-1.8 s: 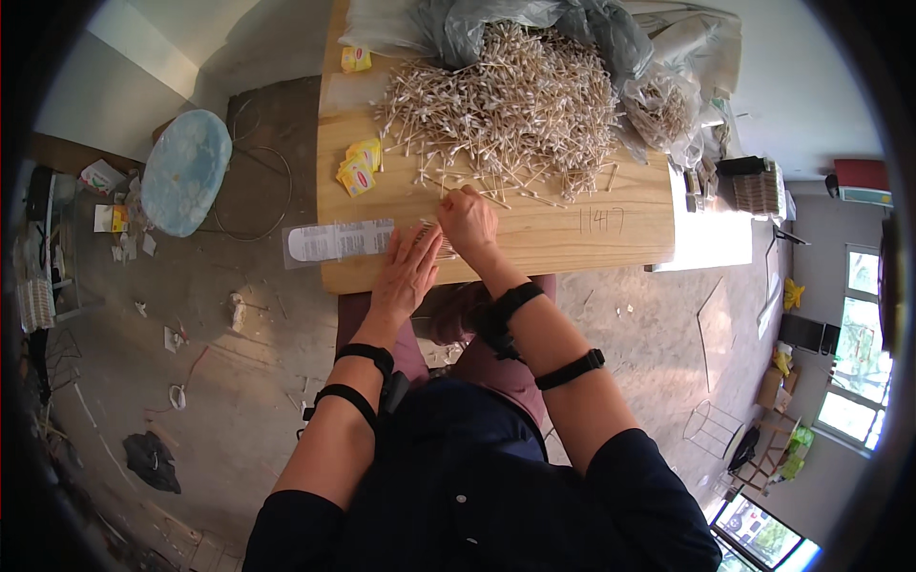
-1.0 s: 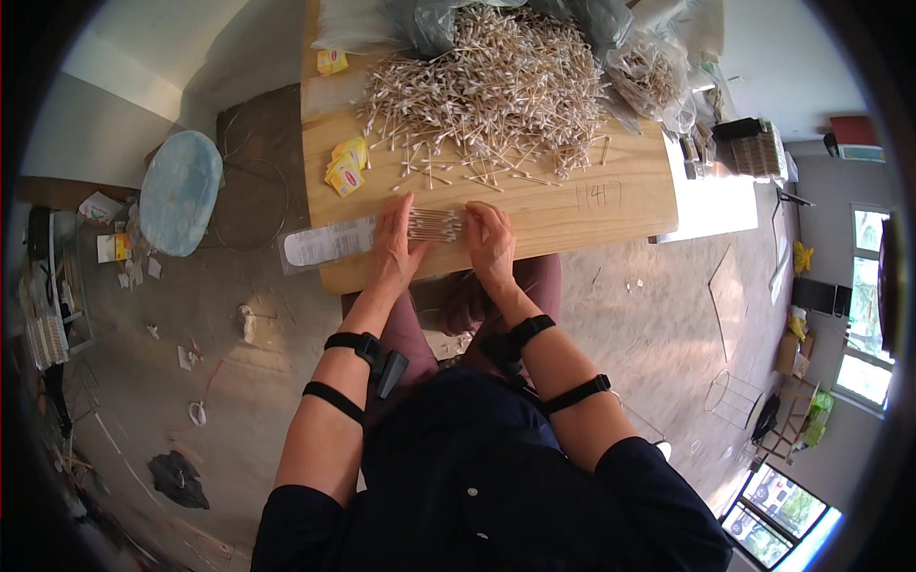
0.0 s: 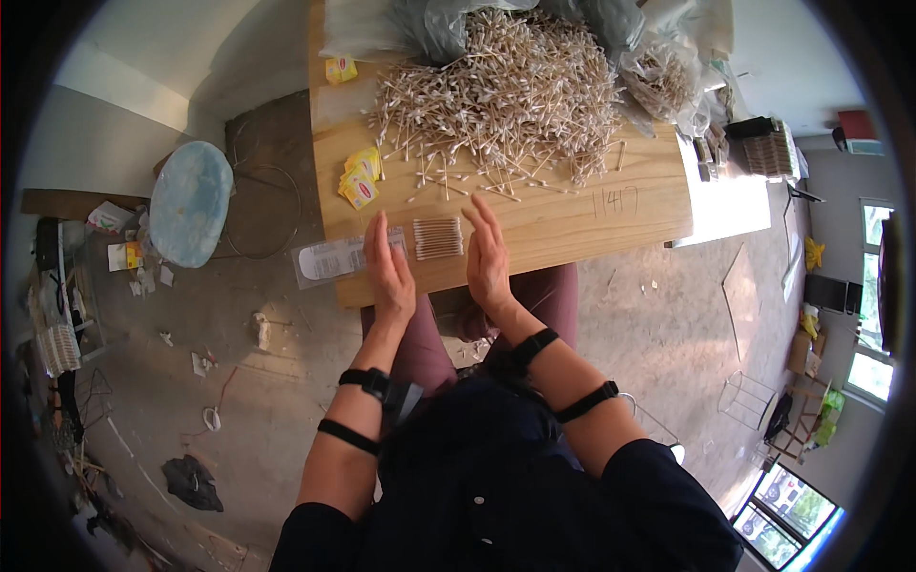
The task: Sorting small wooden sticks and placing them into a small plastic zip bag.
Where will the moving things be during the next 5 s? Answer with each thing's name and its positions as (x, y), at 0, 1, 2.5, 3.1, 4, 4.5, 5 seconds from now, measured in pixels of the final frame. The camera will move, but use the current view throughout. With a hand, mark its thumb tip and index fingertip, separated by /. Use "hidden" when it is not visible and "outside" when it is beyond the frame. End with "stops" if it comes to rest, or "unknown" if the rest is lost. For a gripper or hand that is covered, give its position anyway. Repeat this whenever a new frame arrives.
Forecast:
bunch of wooden cotton swabs: (438, 237) (437, 236) hidden (353, 251) stops
small yellow label card: hidden hidden hidden (368, 185) (356, 276) (369, 242) (355, 254)
left hand: (399, 244)/(384, 214) (445, 288)/(426, 226) (340, 251)/(328, 252) (325, 310)/(322, 306) (369, 268)/(372, 269) (325, 246)/(336, 250) (332, 247)/(335, 243)
right hand: (469, 237)/(469, 209) (445, 253)/(442, 215) (368, 260)/(358, 225) (376, 179)/(395, 183) (380, 263)/(385, 262) (380, 230)/(387, 219) (370, 237)/(373, 229)

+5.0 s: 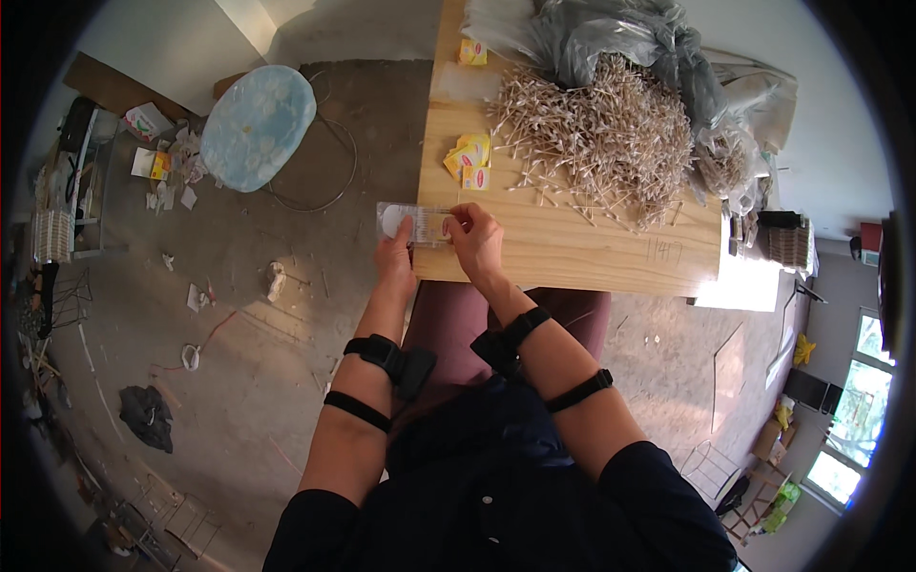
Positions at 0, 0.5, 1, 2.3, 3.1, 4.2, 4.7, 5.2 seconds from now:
bunch of wooden cotton swabs: hidden hidden hidden hidden hidden (544, 232) (537, 253) (521, 253)
left hand: (406, 215)/(405, 213) (398, 207)/(407, 213) (397, 209)/(408, 215) (395, 208)/(404, 212) (359, 270)/(369, 264) (510, 255)/(512, 248) (518, 257)/(519, 246) (511, 258)/(515, 238)
right hand: (450, 217)/(454, 211) (469, 217)/(465, 198) (461, 216)/(453, 197) (460, 220)/(454, 200) (542, 196)/(543, 186) (553, 243)/(554, 239) (575, 253)/(576, 249) (534, 233)/(539, 230)

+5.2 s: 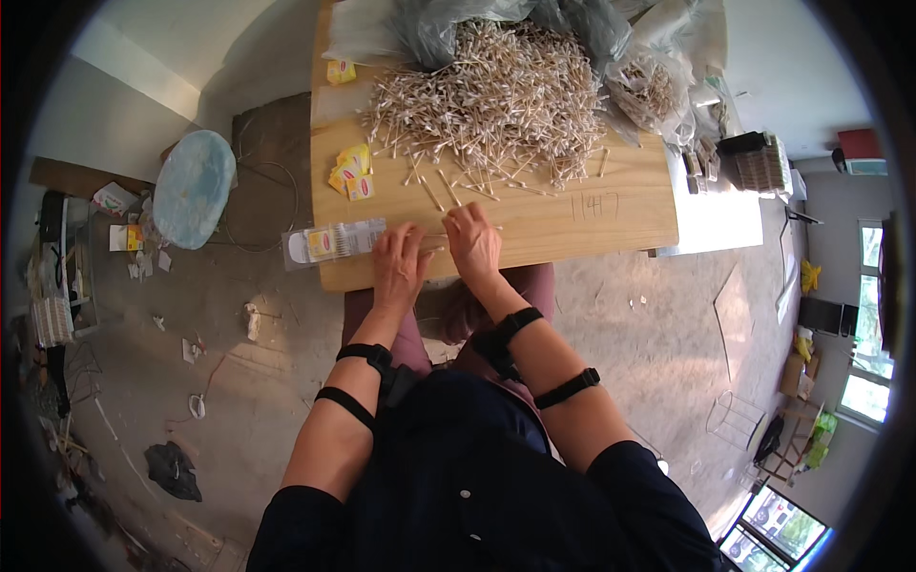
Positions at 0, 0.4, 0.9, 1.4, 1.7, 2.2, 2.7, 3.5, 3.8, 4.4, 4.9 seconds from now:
right hand: (443, 223)/(449, 219) (450, 222)/(452, 214) (486, 207)/(492, 202) (461, 212)/(465, 209) (474, 203)/(477, 202) (496, 215)/(499, 214) (478, 210)/(487, 201) (495, 223)/(504, 213) (495, 211)/(499, 209) (485, 196)/(492, 196) (486, 222)/(488, 217)

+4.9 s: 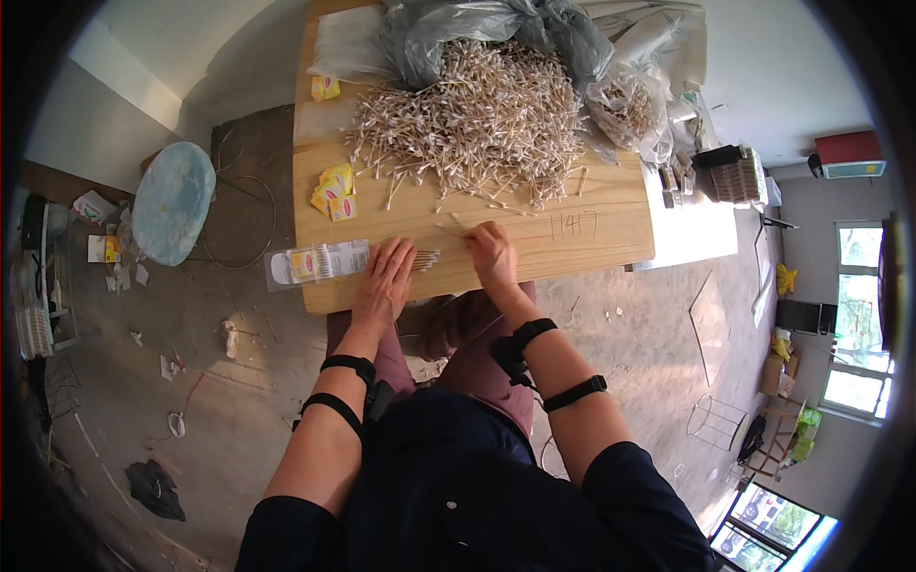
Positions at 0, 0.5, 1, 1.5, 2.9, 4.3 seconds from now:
bunch of wooden cotton swabs: (421, 259) (423, 257) (424, 258) hidden (413, 253) (379, 256)
right hand: (464, 242)/(465, 237) (456, 204)/(463, 208) (453, 233)/(455, 231) (454, 210)/(452, 207) (433, 241)/(423, 223) (386, 242)/(386, 223)

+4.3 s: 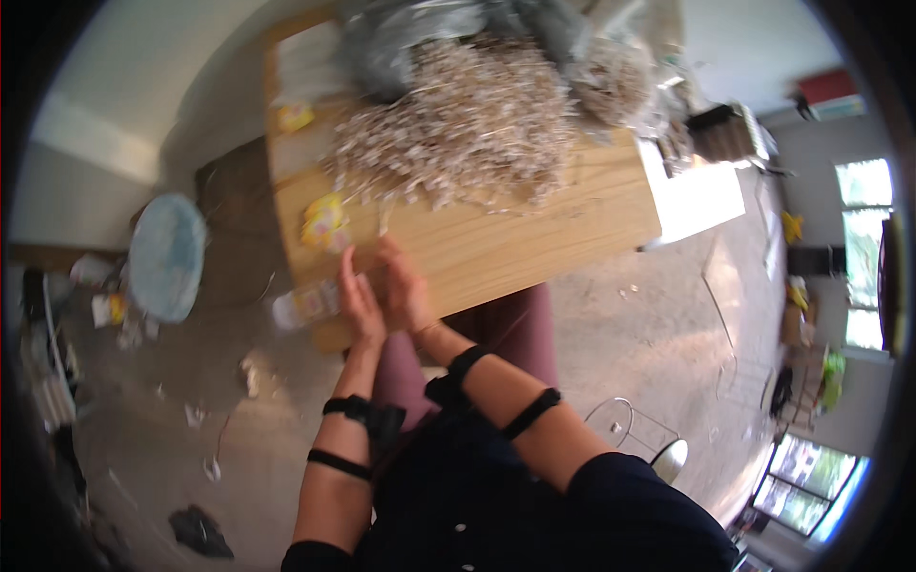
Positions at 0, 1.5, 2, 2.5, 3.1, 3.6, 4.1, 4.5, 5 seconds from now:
bunch of wooden cotton swabs: (378, 286) (367, 291) (357, 294) (336, 299) (329, 301) (330, 304) (312, 306) (315, 309) (319, 308)
left hand: (349, 279)/(341, 253) (393, 332)/(345, 283) (359, 331)/(313, 289) (348, 330)/(309, 290) (351, 332)/(312, 290) (272, 312)/(251, 308) (289, 296)/(293, 301) (281, 302)/(280, 295) (296, 300)/(295, 288)
right hand: (382, 270)/(379, 250) (393, 299)/(377, 266) (386, 300)/(369, 267) (366, 308)/(347, 273) (350, 316)/(333, 278) (361, 282)/(344, 262) (327, 290)/(309, 274) (332, 279)/(321, 265) (327, 287)/(326, 277)

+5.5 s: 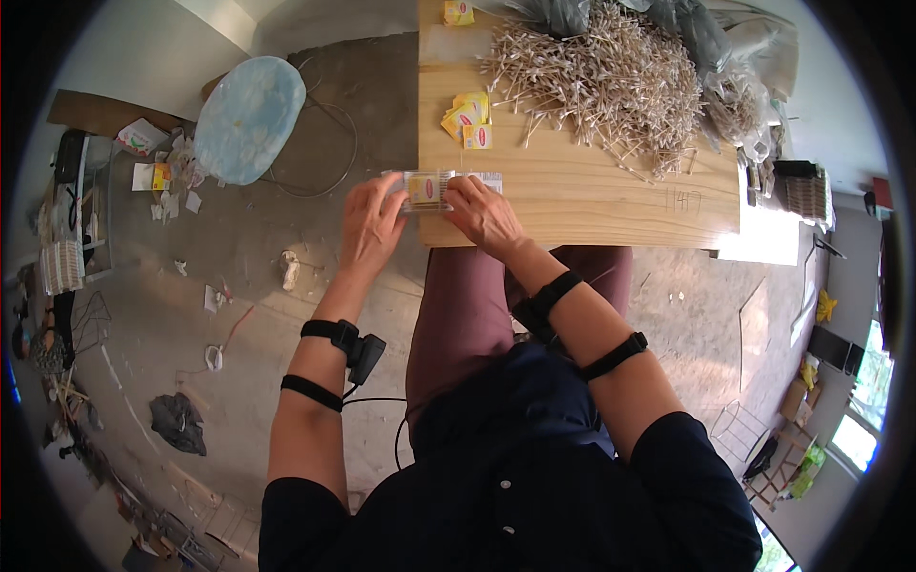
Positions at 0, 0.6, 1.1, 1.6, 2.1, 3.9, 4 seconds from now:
few wooden cotton swabs: hidden hidden hidden (523, 139) (532, 203) (560, 213) (561, 214)
left hand: (400, 215)/(404, 191) (406, 211)/(398, 204) (417, 225)/(409, 210) (471, 259)/(477, 251) (515, 212)/(527, 194) (545, 229)/(562, 200) (545, 228)/(562, 199)
right hand: (450, 214)/(449, 201) (448, 208)/(451, 199) (499, 202)/(501, 193) (529, 151)/(536, 152) (614, 181)/(618, 173) (592, 195)/(597, 191) (592, 196)/(597, 192)

